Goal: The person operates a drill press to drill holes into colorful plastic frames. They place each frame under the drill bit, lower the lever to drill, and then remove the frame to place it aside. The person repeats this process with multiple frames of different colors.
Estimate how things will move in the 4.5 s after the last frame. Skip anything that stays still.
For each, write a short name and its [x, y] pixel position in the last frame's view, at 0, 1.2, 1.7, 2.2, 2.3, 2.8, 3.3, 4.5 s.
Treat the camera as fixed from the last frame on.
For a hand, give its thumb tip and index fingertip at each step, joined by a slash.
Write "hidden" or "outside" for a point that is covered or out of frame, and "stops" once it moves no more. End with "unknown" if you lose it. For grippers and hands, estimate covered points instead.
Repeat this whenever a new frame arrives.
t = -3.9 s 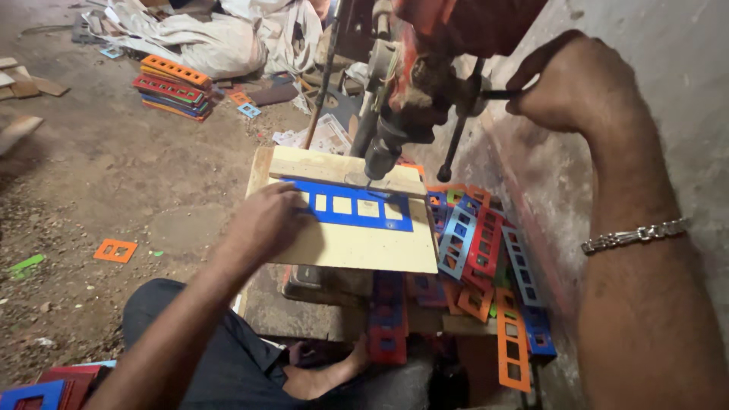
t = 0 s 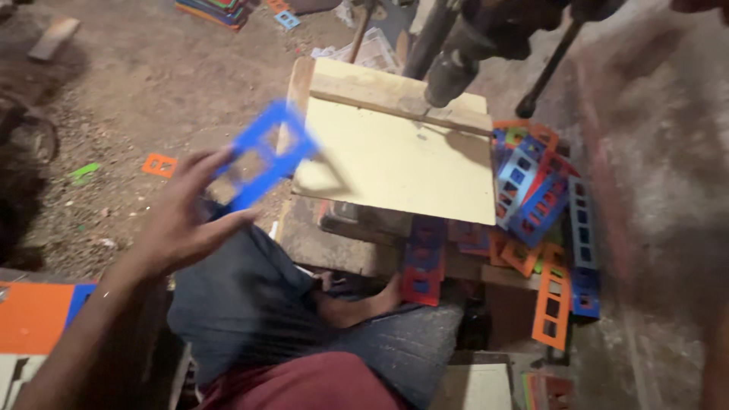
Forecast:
blue plastic frame: [260, 159] [357, 124] [356, 122] [359, 122] [376, 127] [426, 138] [462, 144] [464, 150]
drill press feed lever: [558, 55] outside outside outside outside outside outside outside
left hand: [246, 219]/[227, 156] [393, 153]/[384, 147] [390, 155]/[380, 146] [387, 161]/[360, 140] [389, 167]/[368, 141] [373, 149]/[367, 147] [415, 157]/[398, 148] [418, 170]/[404, 158]
right hand: [630, 26]/[636, 18] [649, 46]/[656, 26] [612, 75]/[618, 47] [638, 14]/outside [650, 3]/outside [651, 4]/outside [649, 27]/outside [651, 10]/outside

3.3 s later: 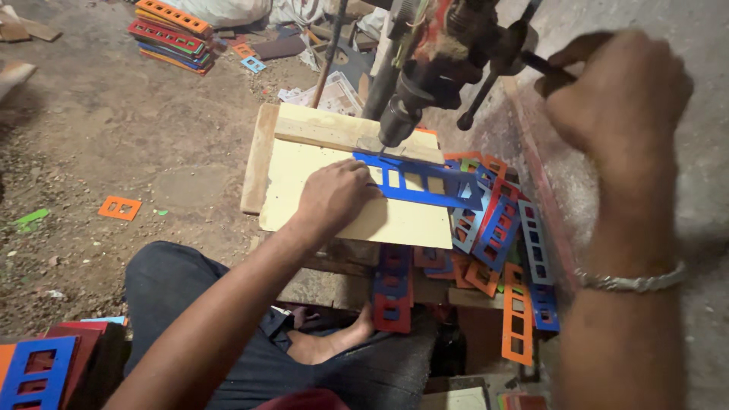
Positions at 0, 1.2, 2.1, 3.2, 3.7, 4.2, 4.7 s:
blue plastic frame: [415, 182] [418, 188] [223, 169] [324, 166] [326, 165] [325, 166] [343, 168]
left hand: [377, 193]/[362, 185] [381, 204]/[368, 194] [315, 222]/[332, 195] [369, 194]/[354, 171] stops
right hand: [553, 84]/[559, 58] [554, 71]/[571, 47] [559, 75]/[570, 48] [560, 79]/[568, 50] [533, 108]/[536, 111] [529, 113]/[530, 95] [564, 63]/[572, 35]

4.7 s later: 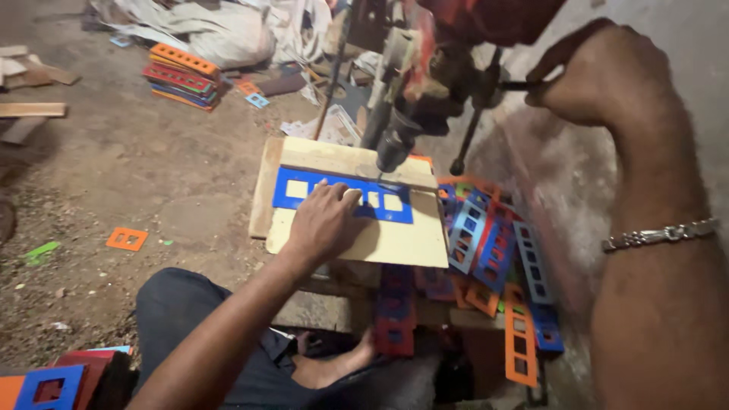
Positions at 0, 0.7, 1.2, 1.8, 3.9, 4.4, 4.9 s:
blue plastic frame: [343, 196] [399, 202] [414, 204] [416, 204] [495, 248] stops
blue plastic frame: [50, 388] [50, 388] [50, 388] [50, 388] [60, 358] [317, 195] [331, 188]
drill press feed lever: [496, 87] [493, 87] [493, 91] [493, 95] [482, 132] [505, 81] [506, 82]
left hand: [368, 222]/[355, 199] [361, 213]/[351, 211] [381, 216]/[369, 213] [382, 217]/[370, 214] [110, 365]/[56, 361] [336, 237]/[335, 204] [364, 212]/[349, 205]
right hand: [538, 97]/[543, 74] [552, 97]/[551, 78] [525, 131]/[524, 110] [513, 149]/[509, 128] unknown

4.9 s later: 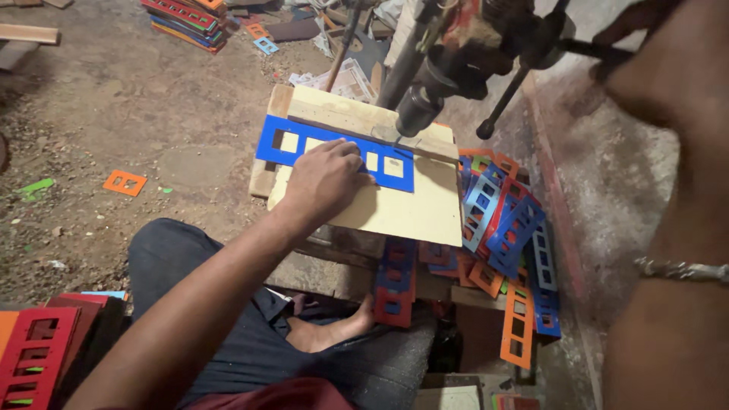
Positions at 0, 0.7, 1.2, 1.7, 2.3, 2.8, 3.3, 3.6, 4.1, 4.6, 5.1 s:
blue plastic frame: [335, 154] [335, 149] [334, 149] [373, 162] [424, 169] [430, 172] [432, 173] [431, 172] [432, 216] [263, 233] [312, 161]
left hand: [370, 182]/[354, 172] [372, 176]/[358, 162] [371, 178]/[356, 166] [377, 193]/[364, 173] [379, 179]/[371, 177] [389, 182]/[381, 174] [389, 182]/[379, 168] [389, 181]/[380, 168] [367, 239]/[378, 210] [246, 233]/[236, 229] [378, 241]/[377, 201]
right hand: [589, 62]/[607, 36] [562, 113]/[562, 92] [580, 86]/[575, 92] [598, 69]/[618, 45] [601, 67]/[615, 40] [582, 93]/[584, 67] [557, 110]/[558, 91] [556, 101]/[558, 89] [600, 69]/[609, 40] [597, 62]/[603, 38] [599, 61]/[602, 37]

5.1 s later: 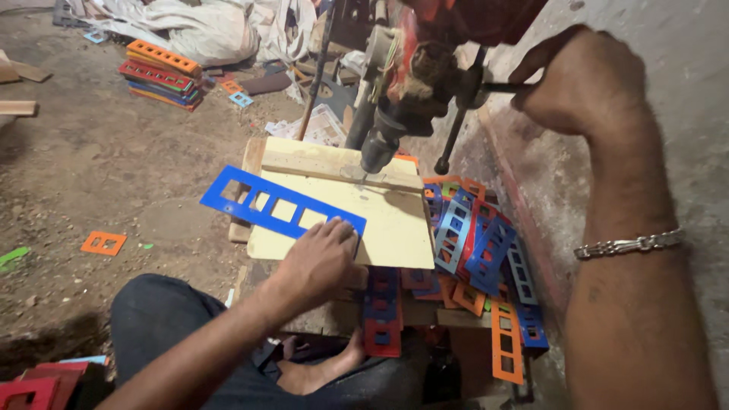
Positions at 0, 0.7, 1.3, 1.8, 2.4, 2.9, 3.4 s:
blue plastic frame: [285, 208] [306, 195] [310, 194] [311, 194] [325, 199] [373, 204] [396, 207]
left hand: [356, 275]/[351, 237] [360, 220]/[344, 204] [361, 218]/[346, 202] [360, 217]/[342, 203] [351, 223]/[345, 203] [340, 218]/[336, 218] [369, 218]/[355, 212]
right hand: [520, 101]/[519, 82] [531, 101]/[522, 75] [491, 140]/[487, 118] [494, 131]/[494, 124] [520, 102]/[518, 78] [534, 97]/[516, 80] [509, 124]/[511, 111]

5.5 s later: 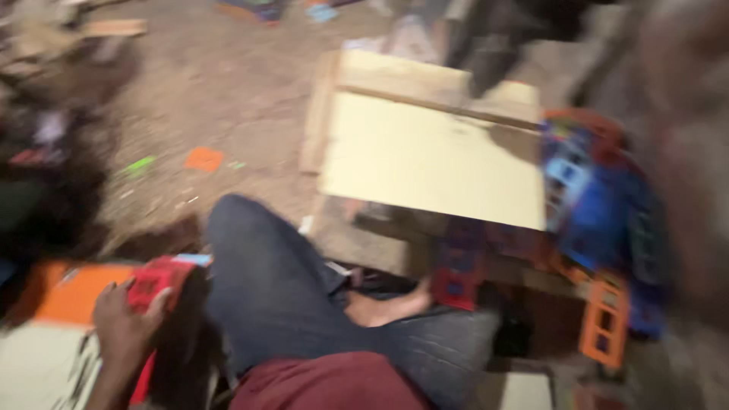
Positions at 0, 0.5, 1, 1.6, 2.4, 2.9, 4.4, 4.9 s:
red plastic frame: [154, 290] [115, 314] [153, 215] [391, 129] [404, 113] [402, 115] [519, 142] [519, 138]
left hand: [180, 280]/[141, 270] [171, 314]/[112, 302] [193, 243]/[152, 218] [407, 162]/[399, 135] [423, 148]/[411, 131] [423, 148]/[413, 130] [457, 152]/[444, 146] [459, 151]/[444, 141]

